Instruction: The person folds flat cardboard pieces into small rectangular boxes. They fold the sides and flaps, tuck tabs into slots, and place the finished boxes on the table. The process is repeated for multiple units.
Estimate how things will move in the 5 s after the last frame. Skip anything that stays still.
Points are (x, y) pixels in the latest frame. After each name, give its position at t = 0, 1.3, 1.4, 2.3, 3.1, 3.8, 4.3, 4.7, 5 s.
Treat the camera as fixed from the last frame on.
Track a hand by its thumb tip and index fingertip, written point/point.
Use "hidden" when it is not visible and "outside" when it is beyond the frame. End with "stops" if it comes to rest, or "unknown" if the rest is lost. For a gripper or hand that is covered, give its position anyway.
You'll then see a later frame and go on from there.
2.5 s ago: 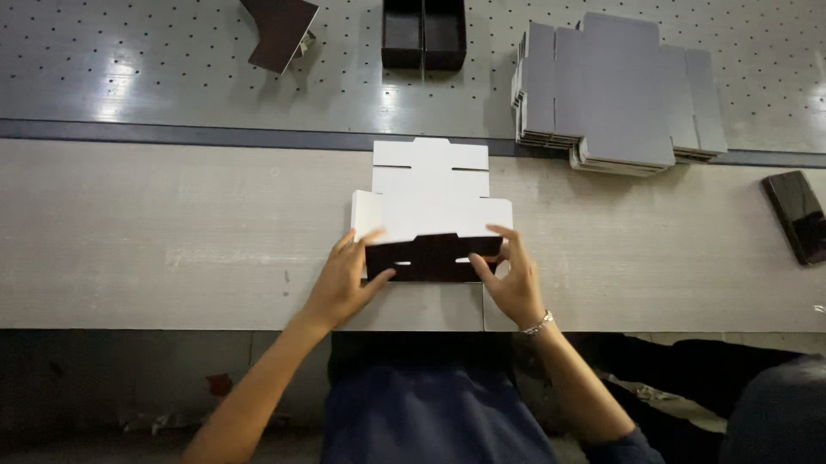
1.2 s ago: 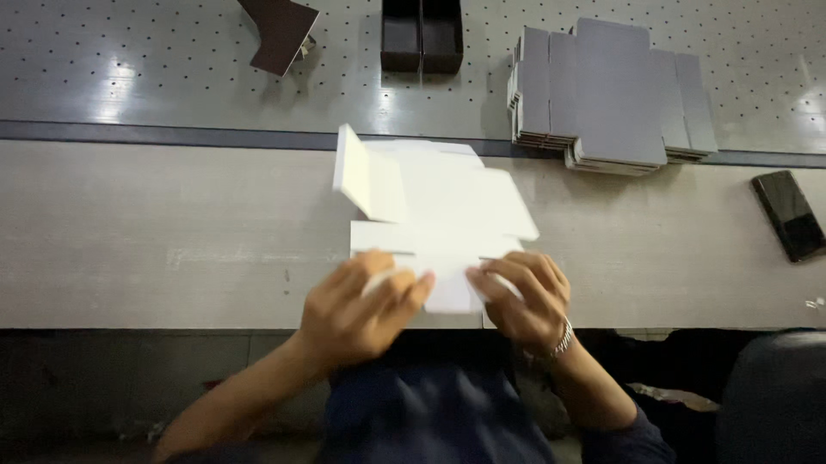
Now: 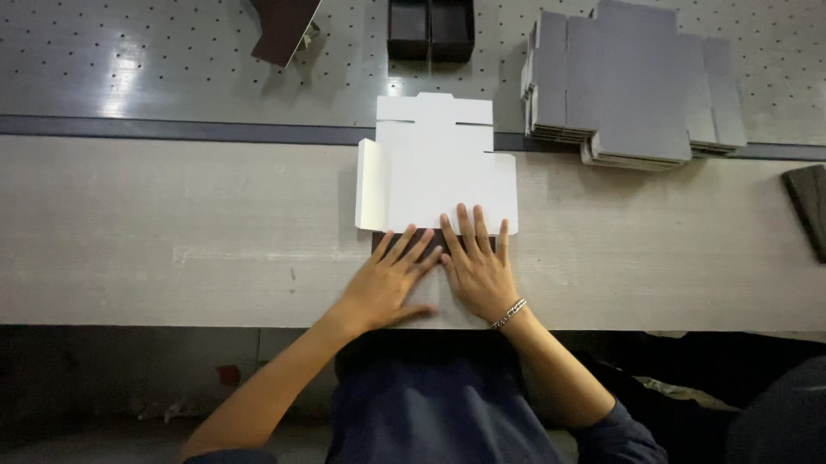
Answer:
white and dark brown cardboard box blank: (436, 187) (428, 196) (419, 197) (455, 220) (458, 220) (420, 167) (367, 212) (396, 233) (400, 231)
left hand: (439, 315)/(441, 249) (422, 251)/(424, 241) (416, 254)/(413, 252) (386, 255)/(391, 235) (398, 229)/(375, 185) (359, 205)/(336, 184) (437, 286)/(440, 282) (434, 230)/(446, 211) (432, 233)/(448, 214)
right hand: (444, 255)/(439, 218) (465, 265)/(446, 240) (439, 274)/(427, 264) (401, 311)/(390, 244) (406, 226)/(408, 185) (405, 313)/(399, 265) (442, 243)/(432, 238) (482, 254)/(461, 238) (472, 243)/(469, 237)

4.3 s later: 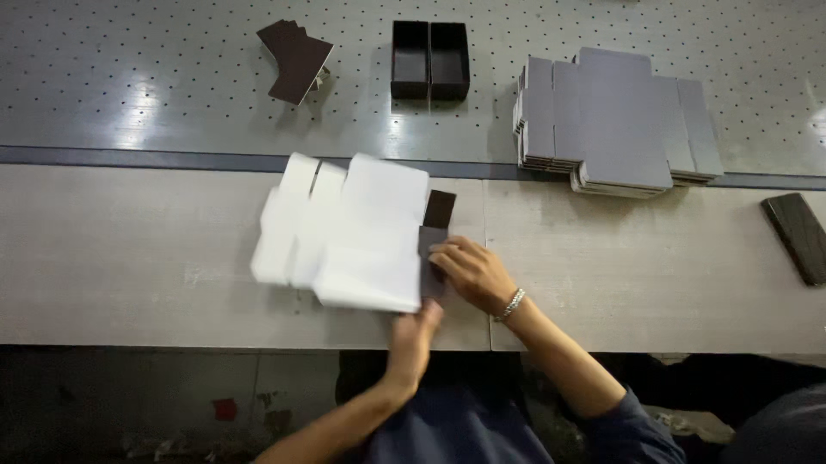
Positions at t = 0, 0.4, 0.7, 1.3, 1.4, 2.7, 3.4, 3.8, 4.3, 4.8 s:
white and dark brown cardboard box blank: (370, 235) (397, 255) (401, 254) (429, 237) (427, 234) (440, 217) (439, 213) (425, 193) stops
left hand: (436, 305)/(439, 301) (433, 252)/(444, 234) (432, 255)/(447, 237) (381, 324)/(393, 252) (376, 358)/(399, 270) (398, 251)/(379, 207) (428, 256)/(420, 210) (412, 261)/(422, 260) (413, 251)/(414, 230) (443, 320)/(433, 244)
right hand: (440, 264)/(431, 259) (479, 275)/(459, 260) (470, 265)/(467, 259) (501, 198)/(508, 196) (513, 180)/(513, 182) (467, 258)/(499, 216) (446, 255)/(464, 207) (467, 270)/(460, 272) (446, 251)/(448, 235) (430, 261)/(427, 224)

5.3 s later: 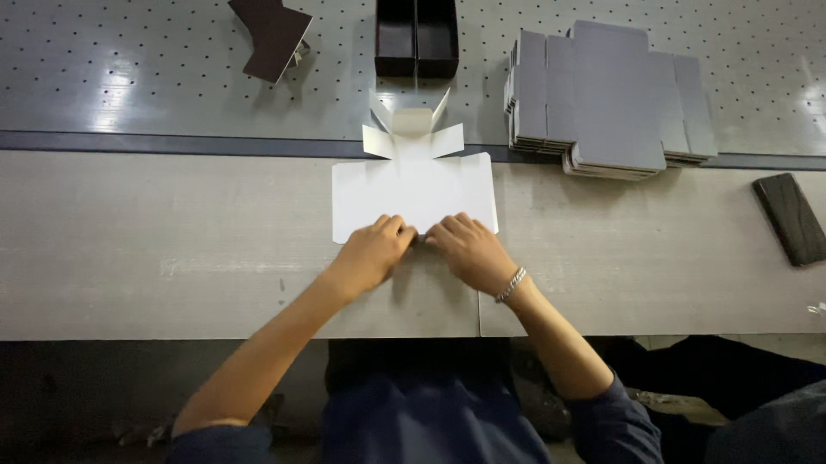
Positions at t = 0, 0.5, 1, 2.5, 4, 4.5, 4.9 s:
white and dark brown cardboard box blank: (414, 196) (414, 195) (404, 205) (439, 225) (392, 223) stops
left hand: (395, 250)/(411, 237) (419, 229)/(419, 194) (383, 252)/(388, 251) (383, 233)/(353, 194) (434, 241)/(442, 227) (436, 247)/(432, 223) (442, 285)/(428, 218)
right hand: (431, 242)/(435, 237) (417, 222)/(419, 182) (425, 269)/(399, 252) (384, 236)/(400, 185) (460, 265)/(450, 247) (453, 229)/(468, 219) (469, 232)/(469, 230)

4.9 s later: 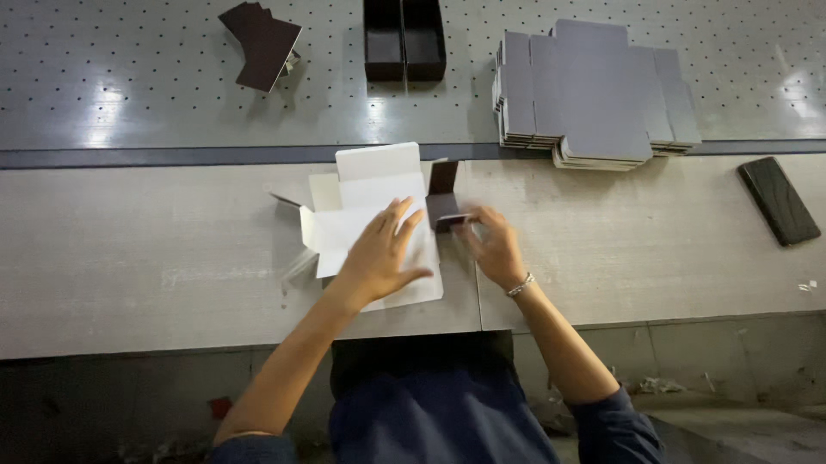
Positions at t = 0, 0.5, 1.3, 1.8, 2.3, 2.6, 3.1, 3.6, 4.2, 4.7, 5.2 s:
white and dark brown cardboard box blank: (385, 226) (392, 207) (402, 211) (402, 199) (401, 201) (400, 202) (395, 199) (405, 206) (407, 195) stops
left hand: (438, 278)/(421, 213) (378, 287)/(387, 238) (362, 264)/(377, 238) (386, 212)/(357, 190) (420, 251)/(416, 201) (432, 274)/(425, 201) (373, 212)/(342, 172) (377, 264)/(393, 255) (389, 234)/(394, 210) (420, 274)/(401, 216) (401, 234)/(404, 219)
right hand: (463, 227)/(462, 224) (460, 228)/(458, 223) (467, 260)/(449, 237) (444, 215)/(455, 220) (426, 210)/(445, 177) (424, 210)/(422, 173) (444, 206)/(462, 160) (455, 270)/(435, 252) (432, 233)/(433, 210) (414, 267)/(424, 218) (430, 242)/(436, 215)

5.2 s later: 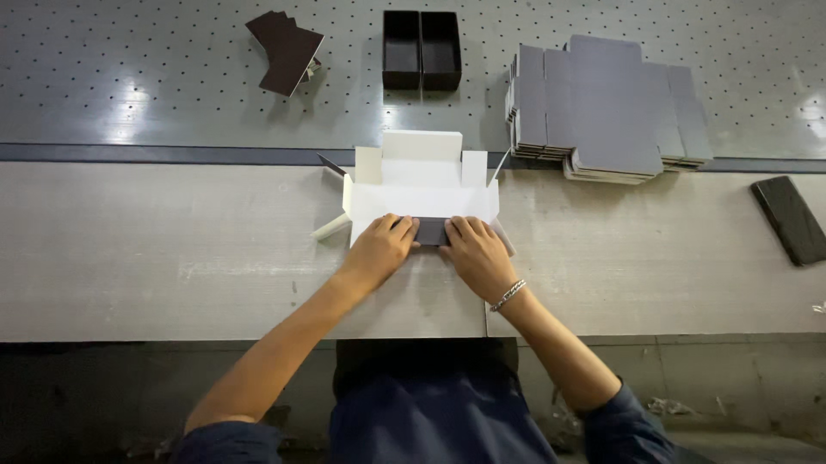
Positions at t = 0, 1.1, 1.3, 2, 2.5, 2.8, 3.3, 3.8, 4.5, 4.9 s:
white and dark brown cardboard box blank: (421, 204) (411, 211) (411, 220) (439, 191) (403, 214) (410, 222) (418, 212) stops
left hand: (411, 241)/(416, 226) (433, 232)/(419, 192) (417, 240)/(421, 229) (373, 271)/(376, 249) (392, 282)/(418, 239) (389, 272)/(423, 260) (403, 223)/(372, 176) (410, 238)/(411, 198) (408, 226)/(408, 211) (406, 231)/(416, 213)
right hand: (440, 250)/(446, 223) (425, 217)/(435, 180) (428, 240)/(435, 208) (493, 186)/(505, 180) (437, 281)/(446, 274) (470, 258)/(451, 232) (455, 227)/(466, 195) (453, 233)/(437, 196) (437, 226)/(433, 209) (430, 225)/(422, 196)

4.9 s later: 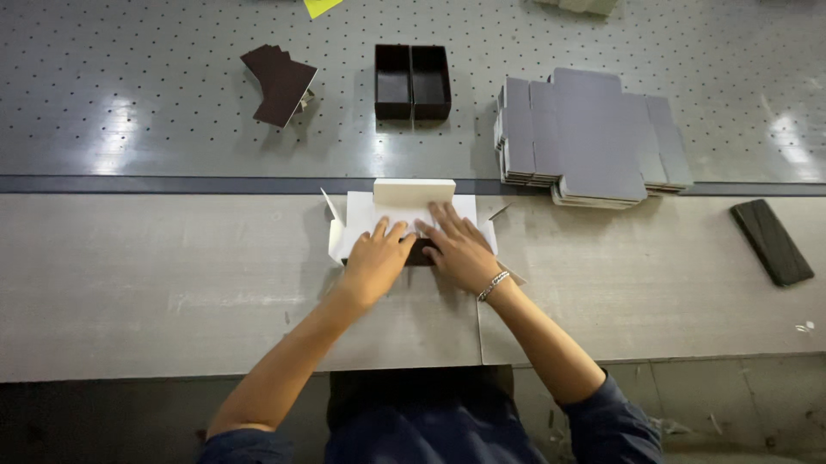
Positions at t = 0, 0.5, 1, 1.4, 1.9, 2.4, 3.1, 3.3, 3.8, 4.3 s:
white and dark brown cardboard box blank: (413, 235) (414, 234) (412, 238) (414, 265) (422, 273) (426, 280) (427, 255) (426, 257) (429, 268) (431, 262)
left hand: (401, 257)/(410, 239) (414, 252)/(409, 243) (406, 259)/(406, 250) (371, 274)/(371, 262) (374, 374)/(373, 310) (361, 328)/(362, 316) (387, 287)/(394, 271) (391, 276)/(406, 269) (407, 288)/(398, 292) (409, 284)/(399, 286)
right hand: (425, 251)/(417, 222) (426, 250)/(423, 215) (429, 263)/(420, 247) (479, 275)/(489, 252) (471, 354)/(474, 292) (493, 308)/(497, 299) (470, 283)/(463, 269) (471, 289)/(449, 277) (449, 303)/(447, 301) (449, 290)/(452, 287)

